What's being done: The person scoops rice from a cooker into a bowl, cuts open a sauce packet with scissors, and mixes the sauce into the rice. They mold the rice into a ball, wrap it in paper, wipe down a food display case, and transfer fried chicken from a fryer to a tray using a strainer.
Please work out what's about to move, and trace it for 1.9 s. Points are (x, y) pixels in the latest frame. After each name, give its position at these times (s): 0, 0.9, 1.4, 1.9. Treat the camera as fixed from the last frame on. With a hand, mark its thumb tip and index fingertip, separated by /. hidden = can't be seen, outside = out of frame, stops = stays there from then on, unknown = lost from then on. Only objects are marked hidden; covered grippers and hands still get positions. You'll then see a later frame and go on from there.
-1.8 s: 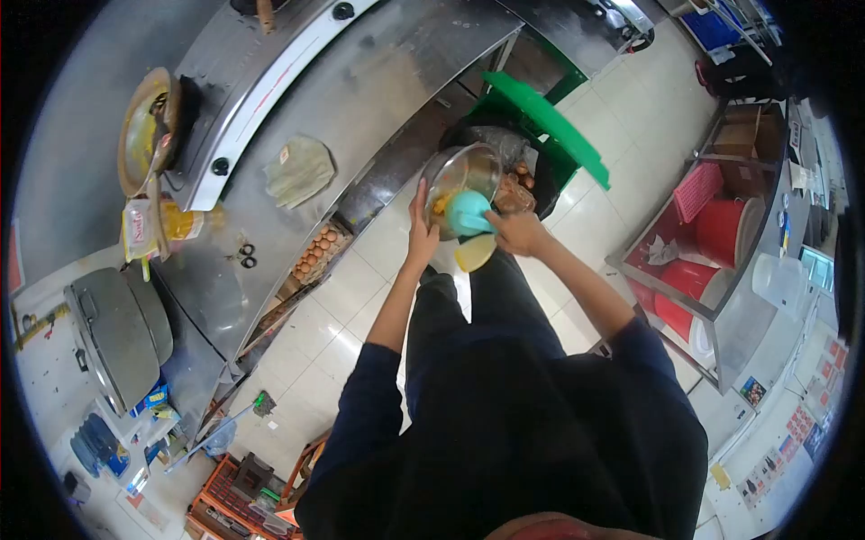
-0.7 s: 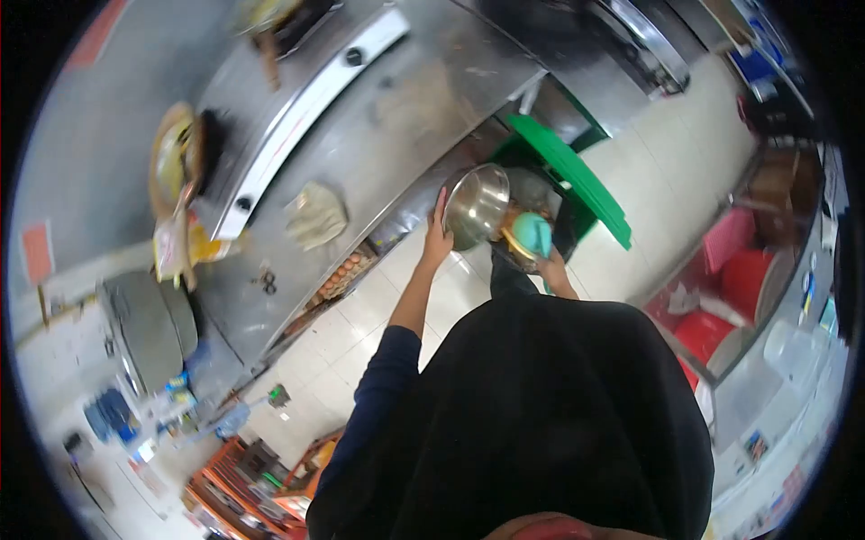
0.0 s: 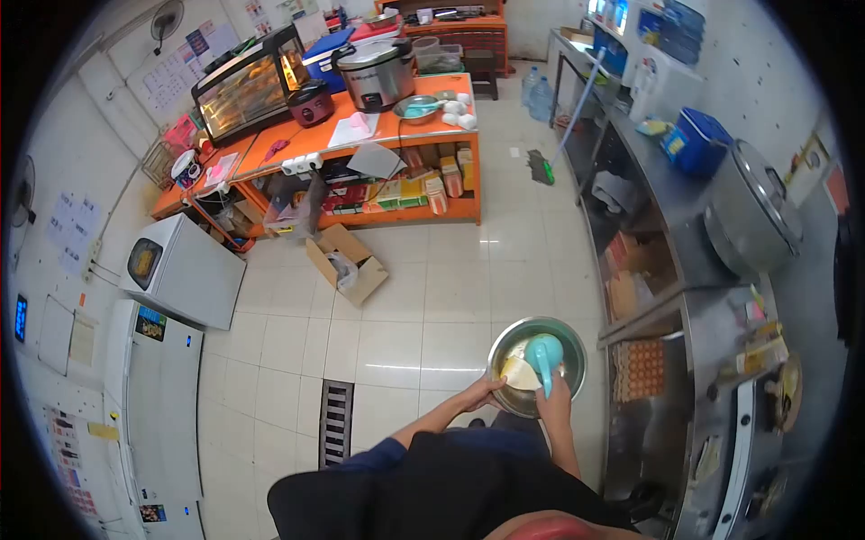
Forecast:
steel mixing bowl: (537, 366) (329, 168) (325, 131) (341, 126)
teal plastic scoop: (543, 356) (331, 165) (330, 129) (347, 127)
white rice paddle: (522, 374) (327, 168) (319, 129) (335, 123)
pink plastic scoop: (359, 123) (359, 123) (360, 122) (381, 91)
left hand: (507, 379)/(507, 367) (315, 174)/(320, 178) (307, 130)/(309, 135) (314, 84)/(314, 86)
right hand: (544, 388)/(556, 371) (383, 137)/(382, 135) (364, 125)/(368, 118) (371, 94)/(372, 98)

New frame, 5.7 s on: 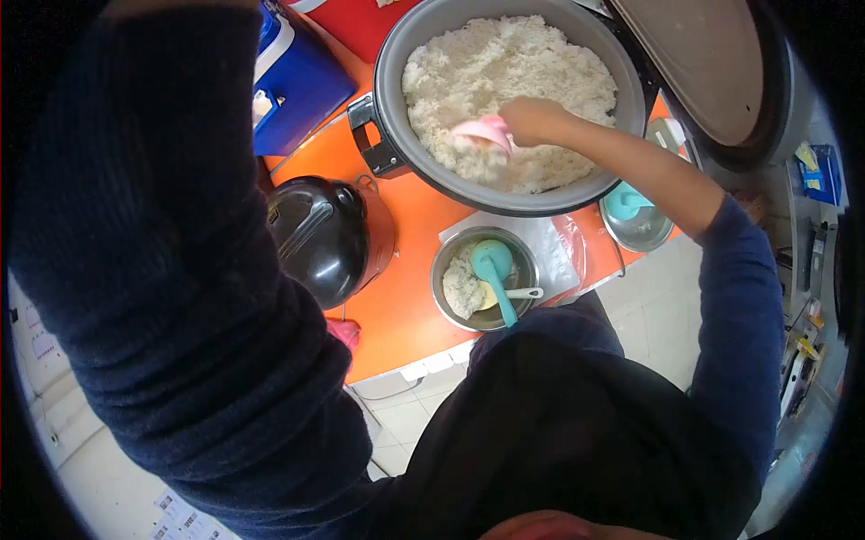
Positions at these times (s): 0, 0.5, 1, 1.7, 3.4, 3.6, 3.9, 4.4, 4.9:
pink plastic scoop: hidden hidden (466, 277) (541, 244) stops
large silver rice cooker lid: hidden hidden (523, 89) (489, 65) hidden (534, 73) stops
black-handled scissors: hidden hidden hidden hidden hidden hidden (800, 335) (809, 258) (747, 93)

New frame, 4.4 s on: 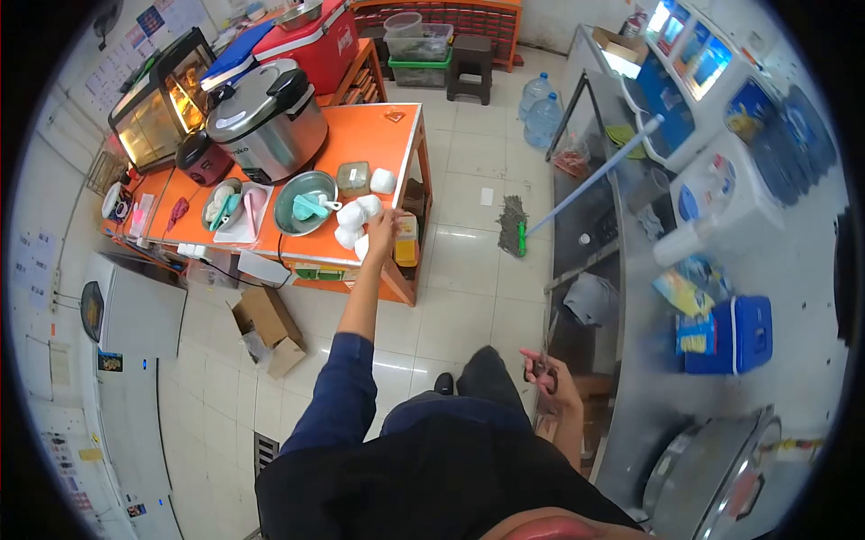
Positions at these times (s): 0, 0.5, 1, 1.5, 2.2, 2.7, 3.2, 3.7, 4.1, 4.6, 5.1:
black-handled scissors: (541, 371) (493, 156) (420, 56) (349, 68) (377, 119) (382, 107) (411, 66) (423, 42) (427, 36) (435, 31) (419, 44)
orange sauce packet: (395, 116) (395, 116) (427, 99) (366, 141) (361, 206) (369, 193) (402, 142) (412, 117) (422, 108) (433, 107) (426, 115)
left hand: (391, 211)/(401, 214) (386, 124)/(378, 131) (390, 72)/(388, 72) (359, 76)/(353, 77) (346, 140)/(344, 140) (357, 117)/(353, 118) (397, 67)/(394, 68) (416, 45)/(412, 45) (425, 36)/(420, 36) (438, 36)/(431, 37) (429, 48)/(425, 48)
right hand: (534, 368)/(525, 351) (495, 157)/(490, 157) (418, 56)/(415, 46) (364, 65)/(355, 61) (405, 111)/(373, 111) (406, 98)/(382, 95) (433, 55)/(412, 55) (443, 32)/(428, 31) (444, 26)/(424, 21) (451, 27)/(418, 10) (435, 34)/(399, 23)

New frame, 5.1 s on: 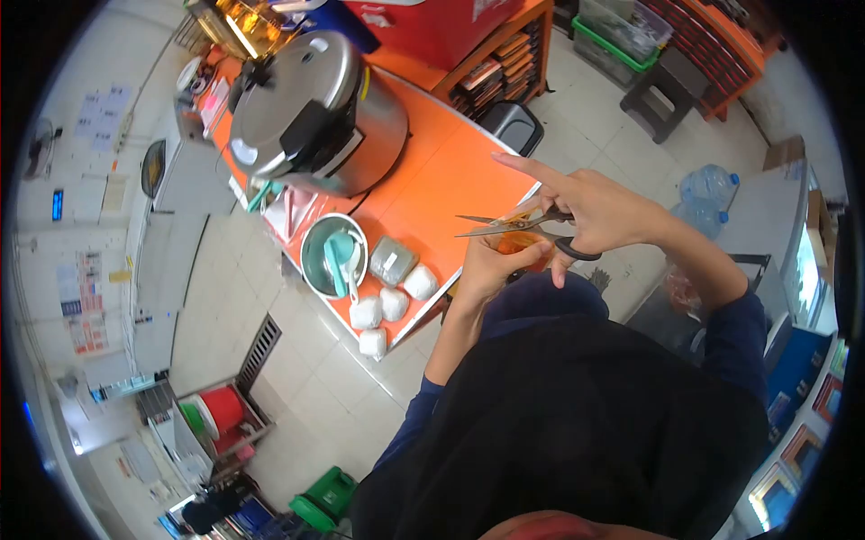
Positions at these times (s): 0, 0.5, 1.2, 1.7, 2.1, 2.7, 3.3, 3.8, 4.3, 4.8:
black-handled scissors: (527, 227) (513, 175) (481, 193) (467, 201) (467, 201) (467, 201) hidden hidden hidden hidden
orange sauce packet: (518, 243) (474, 272) (274, 431) (243, 427) (209, 351) (225, 206) (246, 165) stops
left hand: (541, 247)/(539, 233) (500, 272)/(496, 265) (281, 419)/(281, 420) (252, 426)/(246, 420) (217, 361)/(214, 349) (233, 216)/(233, 220) (254, 174)/(256, 177) (248, 174)/(253, 177) (255, 172)/(259, 174) (260, 175)/(259, 178)
right hand: (569, 241)/(510, 157) (515, 205)/(492, 133) (406, 246)/(403, 230) (259, 430)/(256, 423) (219, 357)/(217, 347) (231, 215)/(236, 222) (242, 173)/(244, 167) (242, 173)/(246, 178) (244, 175)/(243, 181) (236, 176)/(239, 178)

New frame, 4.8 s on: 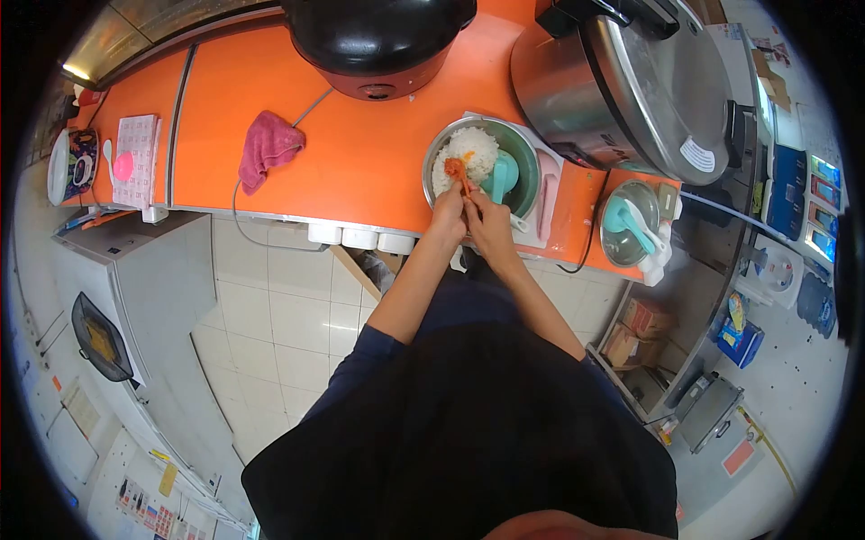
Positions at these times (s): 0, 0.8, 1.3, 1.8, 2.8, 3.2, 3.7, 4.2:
orange sauce packet: (459, 174) (498, 202) (585, 436) (561, 491) (533, 507) (540, 488) (535, 481) hidden
left hand: (457, 181)/(470, 184) (440, 312)/(413, 314) (522, 373)/(509, 357) (586, 376)/(581, 373) (566, 454)/(564, 448) (564, 466)/(562, 457) (539, 449)/(531, 444) (525, 456)/(514, 452)
right hand: (470, 199)/(468, 200) (505, 212)/(505, 214) (587, 430)/(580, 425) (557, 489)/(558, 484) (531, 506)/(532, 502) (538, 487)/(536, 483) (529, 472)/(523, 470) (525, 433)/(525, 430)

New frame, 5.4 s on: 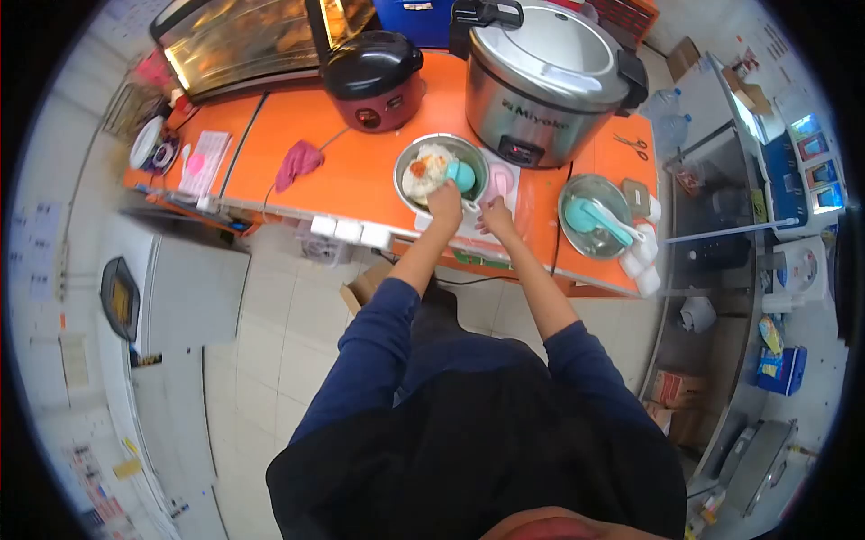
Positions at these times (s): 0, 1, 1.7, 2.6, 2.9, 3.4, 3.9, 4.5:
teal plastic scoop: (459, 175) (392, 90) (413, 104) (413, 103) (414, 104) (410, 98) (404, 103) (403, 98)
white rice paddle: (459, 202) (418, 183) (429, 182) (406, 185) (410, 183) (423, 177) (445, 156) (426, 170)
portion of cooked rice: (426, 171) (423, 160) (436, 162) (430, 163) (432, 162) (436, 161) (434, 156) (440, 152)
left hand: (455, 193)/(446, 185) (402, 132)/(402, 128) (409, 141)/(409, 143) (409, 143)/(408, 145) (411, 142)/(410, 144) (408, 137)/(406, 139) (403, 153)/(399, 155) (399, 145)/(397, 145)
right hand: (479, 201)/(487, 204) (405, 200)/(419, 198) (423, 197)/(436, 195) (402, 203)/(410, 201) (404, 197)/(405, 201) (416, 197)/(421, 201) (444, 174)/(445, 184) (424, 190)/(426, 194)

